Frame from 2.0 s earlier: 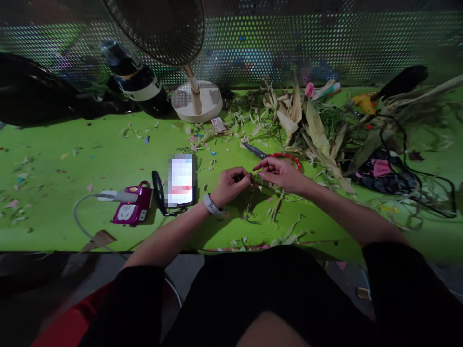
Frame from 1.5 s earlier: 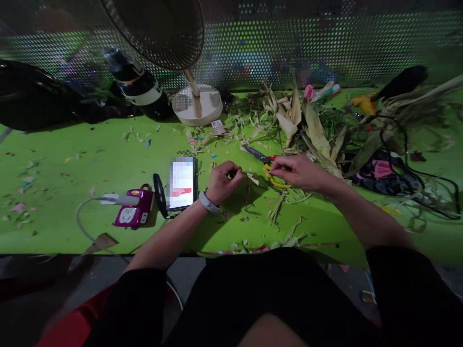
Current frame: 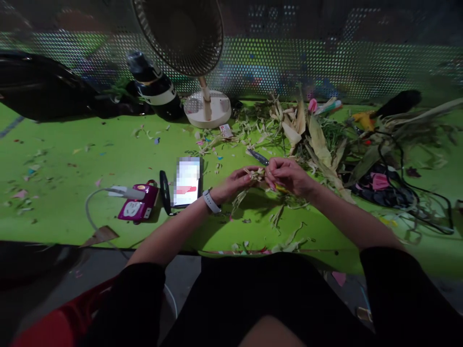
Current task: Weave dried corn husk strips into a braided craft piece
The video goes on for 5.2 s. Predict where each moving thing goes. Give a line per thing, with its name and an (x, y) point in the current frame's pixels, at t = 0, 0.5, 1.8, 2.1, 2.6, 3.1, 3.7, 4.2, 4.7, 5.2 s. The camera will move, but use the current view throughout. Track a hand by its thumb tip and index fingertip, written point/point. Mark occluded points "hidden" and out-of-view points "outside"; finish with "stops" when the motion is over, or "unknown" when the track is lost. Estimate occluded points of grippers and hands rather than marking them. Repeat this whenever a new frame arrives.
braided corn husk piece: (255, 176) (237, 156) (221, 146) (223, 148) (229, 155) (233, 158) (234, 156) (229, 148) stops
red and yellow handled scissors: (266, 164) (266, 164) (276, 173) (281, 171) (278, 160) (274, 163) (275, 163) (271, 178) stops
left hand: (253, 177)/(261, 171) (234, 152)/(242, 159) (225, 149)/(227, 147) (224, 148)/(225, 149) (229, 150)/(228, 152) (235, 154)/(234, 154) (235, 154)/(233, 154) (229, 152)/(229, 149) (229, 152)/(226, 148) (233, 154)/(229, 150)
right hand: (270, 174)/(276, 175) (245, 138)/(256, 141) (284, 180)/(287, 172) (282, 186)/(286, 177) (279, 170)/(289, 155) (276, 173)/(287, 160) (276, 173)/(284, 162) (267, 190)/(274, 190) (274, 185)/(271, 195) (275, 183)/(269, 194)

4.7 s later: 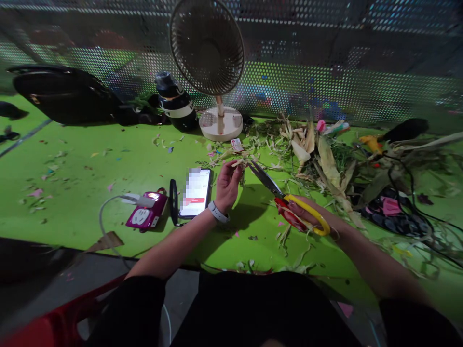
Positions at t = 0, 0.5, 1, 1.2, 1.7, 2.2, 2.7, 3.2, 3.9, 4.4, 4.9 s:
braided corn husk piece: (242, 164) (244, 166) (245, 167) (247, 167) (249, 169) (242, 161) (242, 167) (243, 172) stops
red and yellow handled scissors: (284, 200) (284, 198) (283, 198) (282, 197) (282, 194) (289, 189) (290, 184) (285, 188) stops
left hand: (242, 167)/(239, 163) (246, 170)/(242, 165) (248, 171)/(246, 164) (249, 171)/(247, 164) (249, 173)/(249, 166) (242, 166)/(236, 162) (241, 166)/(240, 162) (244, 168)/(241, 165) stops
right hand: (286, 204)/(281, 214) (287, 202)/(279, 212) (282, 199)/(279, 213) (284, 198)/(279, 213) (286, 193)/(279, 210) (282, 201)/(290, 192) (290, 196)/(296, 181) (286, 199)/(293, 185) stops

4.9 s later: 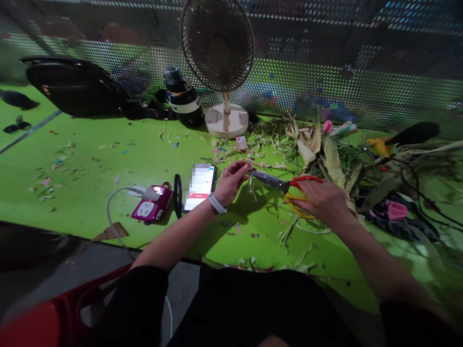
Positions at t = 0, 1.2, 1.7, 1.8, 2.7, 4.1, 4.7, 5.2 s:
braided corn husk piece: (250, 171) (251, 169) (251, 169) (250, 170) (252, 169) (249, 157) (248, 156) (261, 167)
red and yellow handled scissors: (289, 188) (291, 194) (292, 196) (292, 197) (292, 201) (278, 209) stops
left hand: (250, 167)/(246, 163) (249, 167)/(248, 163) (249, 167)/(248, 163) (250, 167)/(248, 163) (252, 169)/(250, 164) (247, 163)/(243, 156) (246, 163)/(242, 154) (256, 172)/(253, 164)
right hand: (290, 198)/(298, 186) (288, 207)/(291, 193) (289, 208)/(292, 197) (289, 209)/(293, 198) (290, 211)/(293, 204) (290, 213)/(283, 203) (254, 185)/(257, 192) (284, 171)/(283, 164)

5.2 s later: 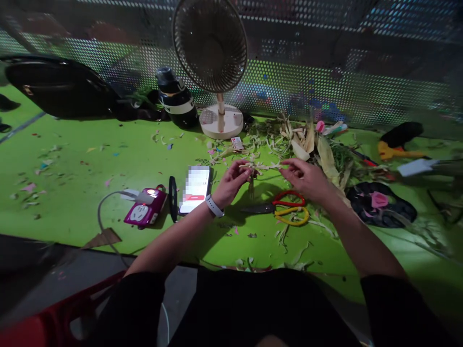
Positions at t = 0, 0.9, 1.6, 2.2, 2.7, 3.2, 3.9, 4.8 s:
braided corn husk piece: (257, 168) (264, 176) (256, 168) (251, 167) (255, 168) (258, 171) (259, 172) (260, 174)
red and yellow handled scissors: (277, 207) (277, 207) (275, 210) (289, 191) (291, 189) (290, 192) stops
left hand: (252, 173)/(249, 164) (264, 183)/(261, 181) (253, 169)/(252, 169) (250, 167)/(248, 168) (253, 173)/(244, 150) (260, 180)/(257, 174) (262, 182)/(258, 178) (264, 184)/(260, 179)
right hand: (279, 171)/(278, 164) (263, 171)/(271, 182) (286, 216)/(280, 208) (287, 209)/(291, 195) (286, 207)/(292, 194) (286, 208)/(291, 194) (287, 210)/(289, 196) (284, 205)/(298, 203)

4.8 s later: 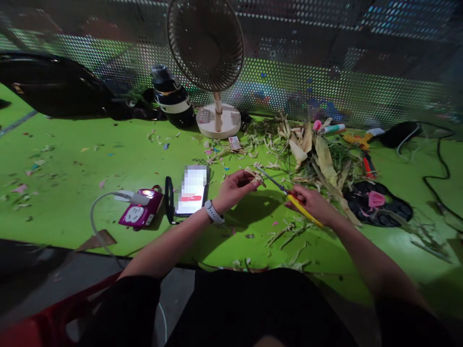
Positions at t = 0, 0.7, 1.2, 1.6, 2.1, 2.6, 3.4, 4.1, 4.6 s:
braided corn husk piece: (257, 174) (248, 170) (246, 171) (251, 170) (256, 172) (257, 172) (257, 174) (254, 170) (254, 171)
red and yellow handled scissors: (289, 196) (290, 189) (289, 198) (282, 206) (280, 210) (280, 211) (290, 190) (285, 197) (288, 197)
left hand: (261, 184)/(257, 180) (248, 171)/(245, 167) (254, 176)/(247, 168) (252, 176)/(247, 159) (256, 183)/(252, 166) (257, 185)/(255, 169) (257, 183)/(254, 172) (254, 178)/(248, 168) (255, 180)/(250, 169)
right hand: (281, 205)/(296, 203) (285, 204)/(293, 201) (291, 209)/(284, 207) (286, 218)/(280, 215) (275, 225)/(280, 219) (274, 225)/(281, 219) (284, 198)/(289, 201) (287, 203)/(286, 211) (288, 202)/(289, 210)

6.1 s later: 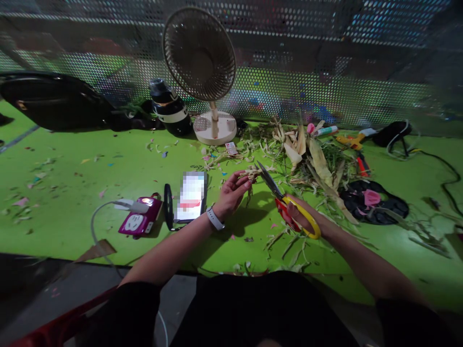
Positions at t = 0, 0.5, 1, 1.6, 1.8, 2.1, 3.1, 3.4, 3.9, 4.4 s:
braided corn husk piece: (250, 174) (251, 175) (251, 176) (251, 176) (251, 176) (252, 176) (248, 177) (254, 179) (257, 184) (255, 185)
red and yellow handled scissors: (282, 199) (282, 199) (283, 200) (283, 200) (284, 200) (284, 200) (279, 202) (276, 203) (279, 210) hidden
left hand: (251, 184)/(246, 174) (251, 185)/(247, 174) (252, 186)/(247, 175) (252, 186)/(248, 175) (252, 186)/(248, 175) (252, 185)/(247, 175) (250, 183)/(245, 173) (254, 188)/(249, 176) (256, 190)/(250, 183) (258, 193)/(255, 198)
right hand: (287, 206)/(282, 211) (278, 206)/(285, 212) (284, 208)/(283, 213) (287, 207)/(283, 213) (287, 207)/(284, 213) (286, 207)/(285, 213) (277, 207)/(287, 205) (271, 197)/(278, 180) (267, 187)/(261, 182) (268, 191)/(260, 188)

